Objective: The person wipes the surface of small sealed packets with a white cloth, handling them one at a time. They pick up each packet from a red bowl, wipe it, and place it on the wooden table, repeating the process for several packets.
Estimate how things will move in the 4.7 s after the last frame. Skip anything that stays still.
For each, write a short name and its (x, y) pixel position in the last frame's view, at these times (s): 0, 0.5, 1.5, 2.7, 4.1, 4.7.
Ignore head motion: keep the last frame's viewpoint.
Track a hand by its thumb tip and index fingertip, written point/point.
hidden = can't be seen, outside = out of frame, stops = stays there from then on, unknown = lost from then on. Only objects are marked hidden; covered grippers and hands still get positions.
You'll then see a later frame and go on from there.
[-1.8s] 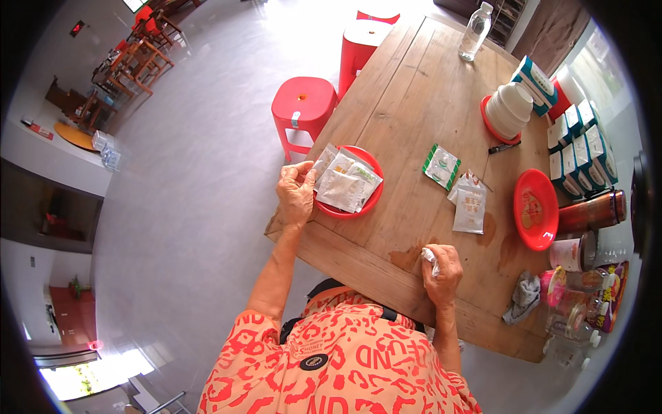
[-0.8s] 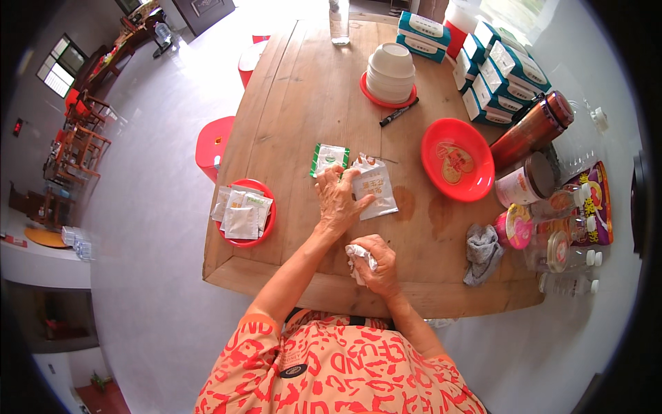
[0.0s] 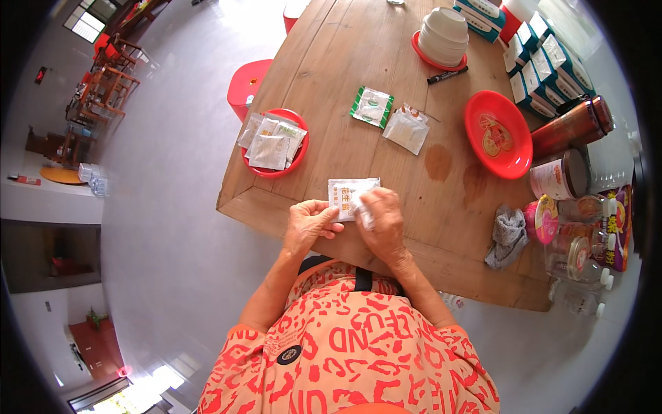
crumpled white cloth: (361, 207) (369, 188) (374, 181) (382, 182) (357, 188) (371, 212)
right hand: (362, 211)/(365, 196) (372, 192)/(372, 175) (371, 191)/(368, 175) (379, 189)/(377, 172) (352, 195)/(350, 181) (371, 217)/(365, 201)

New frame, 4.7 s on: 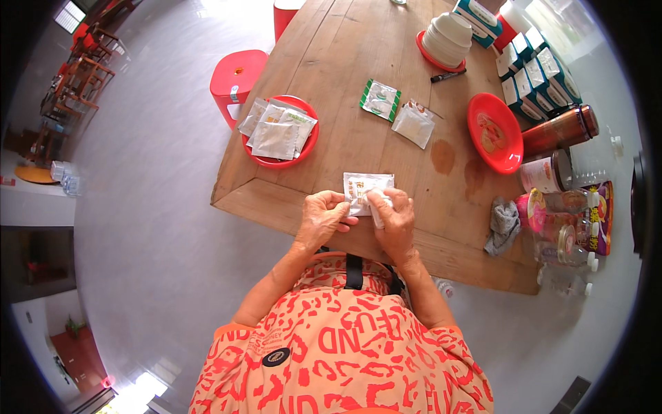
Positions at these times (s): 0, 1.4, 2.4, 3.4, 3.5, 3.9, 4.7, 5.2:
crumpled white cloth: (378, 204) (381, 201) (377, 190) (375, 202) (379, 192) (359, 202) (352, 185) (348, 194)
white packet with orange lettering: (368, 193) (356, 185) (353, 193) (356, 200) (357, 200) (356, 195) (348, 195) (359, 189)
left hand: (349, 201)/(350, 200) (361, 217)/(364, 200) (358, 229)/(359, 219) (353, 235)/(357, 225) (352, 235)/(356, 225) (336, 237)/(349, 224) (339, 236)/(349, 223) (349, 223)/(345, 218)
right hand: (377, 209)/(372, 193) (381, 210)/(375, 196) (376, 198)/(369, 186) (374, 210)/(366, 197) (376, 200)/(370, 186) (366, 210)/(359, 197) (352, 195)/(347, 180) (353, 205)/(348, 190)

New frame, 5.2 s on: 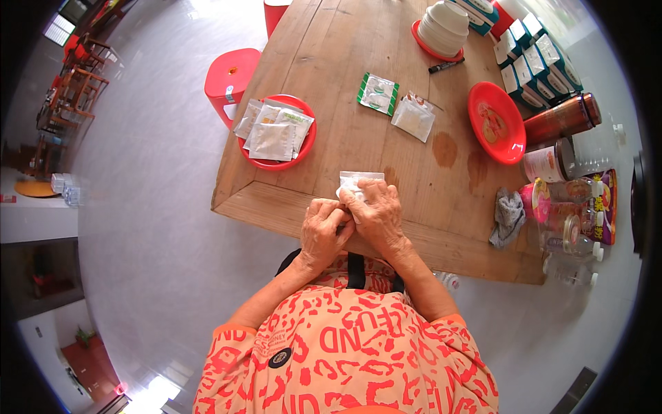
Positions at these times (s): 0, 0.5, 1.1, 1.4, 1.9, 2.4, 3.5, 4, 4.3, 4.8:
crumpled white cloth: (350, 193) (387, 181) (387, 184) (385, 188) (398, 175) (396, 206) (386, 185) (386, 237) (424, 210) (384, 239)
white packet with orange lettering: (361, 186) (369, 198) (367, 195) (367, 198) (378, 202) (378, 186) (386, 200) (383, 200) (381, 200) (380, 196)
left hand: (352, 221)/(348, 217) (360, 200)/(347, 190) (350, 186)/(369, 177) (347, 190)/(372, 177) (355, 188)/(389, 173) (344, 174)/(381, 161) (359, 183)/(398, 180) (350, 178)/(391, 176) (350, 179)/(387, 176) (350, 177)/(379, 175)
right hand: (356, 204)/(350, 188) (386, 195)/(383, 174) (381, 198)/(380, 177) (380, 202)/(378, 181) (388, 198)/(392, 172) (400, 221)/(396, 205) (386, 223)/(384, 200) (395, 259)/(389, 242) (421, 226)/(421, 208) (399, 251)/(393, 236)

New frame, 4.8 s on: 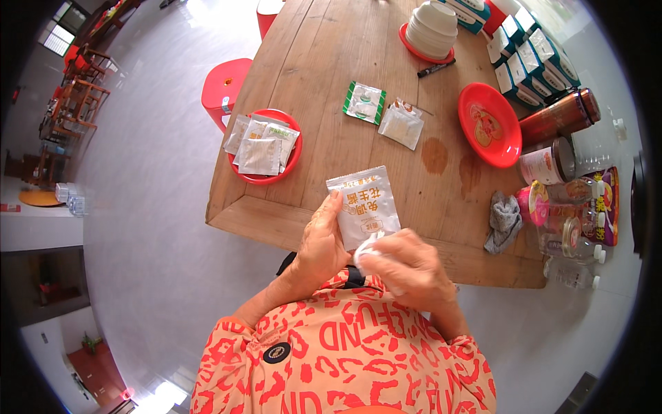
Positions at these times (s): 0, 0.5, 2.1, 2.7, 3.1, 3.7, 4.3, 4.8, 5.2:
crumpled white cloth: (367, 252) (347, 223) (343, 223) (370, 215) (390, 198) (382, 229) (365, 203) (377, 203) (354, 216)
white packet with orange lettering: (365, 207) (357, 197) (363, 199) (356, 209) (360, 213) (362, 208) (354, 205) (359, 208) (354, 196)
left hand: (334, 190)/(365, 186) (348, 199)/(364, 187) (368, 245)/(382, 221) (344, 199)/(376, 190) (350, 200)/(375, 192) (341, 190)/(378, 183) (336, 193)/(372, 187) (336, 186)/(375, 185) (325, 183)/(371, 180)
right hand: (383, 262)/(374, 249) (354, 244)/(348, 228) (349, 239)/(341, 220) (373, 231)/(366, 212) (389, 209)/(386, 187) (382, 256)/(376, 238) (364, 218)/(360, 197) (375, 218)/(370, 198) (351, 244)/(344, 230)

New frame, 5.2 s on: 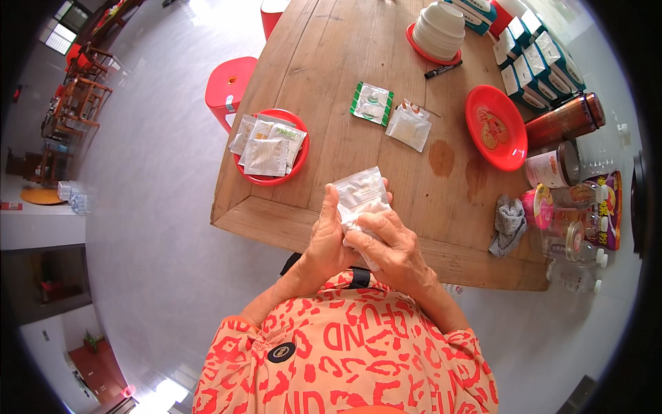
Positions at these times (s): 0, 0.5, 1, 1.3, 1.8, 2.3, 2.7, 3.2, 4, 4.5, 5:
crumpled white cloth: (362, 219) (404, 218) (385, 211) (383, 218) (390, 211) (393, 196) (364, 209) (367, 205) (387, 213) (365, 217) (350, 225)
white packet with orange lettering: (362, 199) (356, 203) (353, 207) (354, 210) (356, 214) (366, 220) (357, 226) (355, 213) (351, 200) (349, 200) (359, 201)
left hand: (333, 185)/(379, 183) (352, 199)/(366, 190) (360, 212)/(363, 196) (362, 218)/(366, 199) (363, 222)/(366, 204) (359, 221)/(368, 205) (367, 227)/(375, 211) (340, 202)/(366, 196) (325, 189)/(355, 179) (322, 193)/(356, 184) (322, 193)/(362, 185)
right hand: (359, 247)/(352, 233) (402, 225)/(403, 209) (379, 221)/(379, 207) (381, 227)/(378, 212) (388, 223)/(385, 208) (388, 208)/(387, 189) (366, 219)/(365, 199) (366, 216)/(365, 196) (382, 226)/(383, 206) (360, 236)/(357, 218) (354, 244)/(348, 228)

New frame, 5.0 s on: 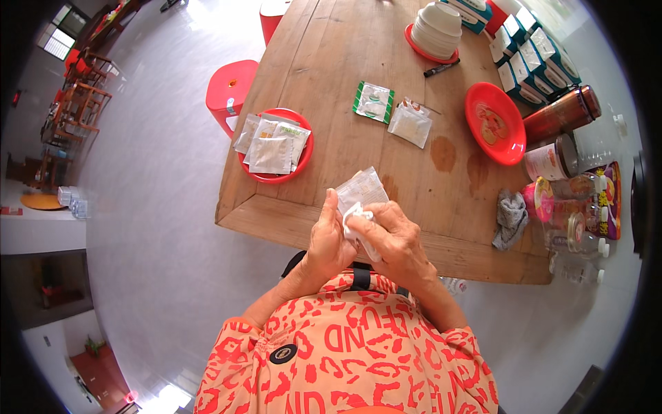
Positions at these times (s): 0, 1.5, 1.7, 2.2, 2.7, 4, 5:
crumpled white cloth: (356, 219) (399, 210) (400, 217) (364, 202) (361, 207) (422, 203) (382, 203)
white packet with orange lettering: (363, 197) (349, 205) (361, 209) (299, 163) (267, 145) stops
small pale sealed packet: (410, 126) (410, 126) (410, 126) (410, 126) (410, 126) (391, 157) (359, 210)
left hand: (327, 189)/(366, 181) (347, 206)/(350, 190) (356, 209)/(358, 196) (287, 174)/(278, 160) (261, 153)/(247, 142) (382, 158)/(373, 156) (355, 208)/(366, 189)
right hand: (360, 238)/(354, 222) (384, 222)/(387, 204) (376, 216)/(377, 206) (355, 198)/(351, 194) (353, 202)/(350, 199) (418, 200)/(418, 191) (378, 212)/(377, 194)

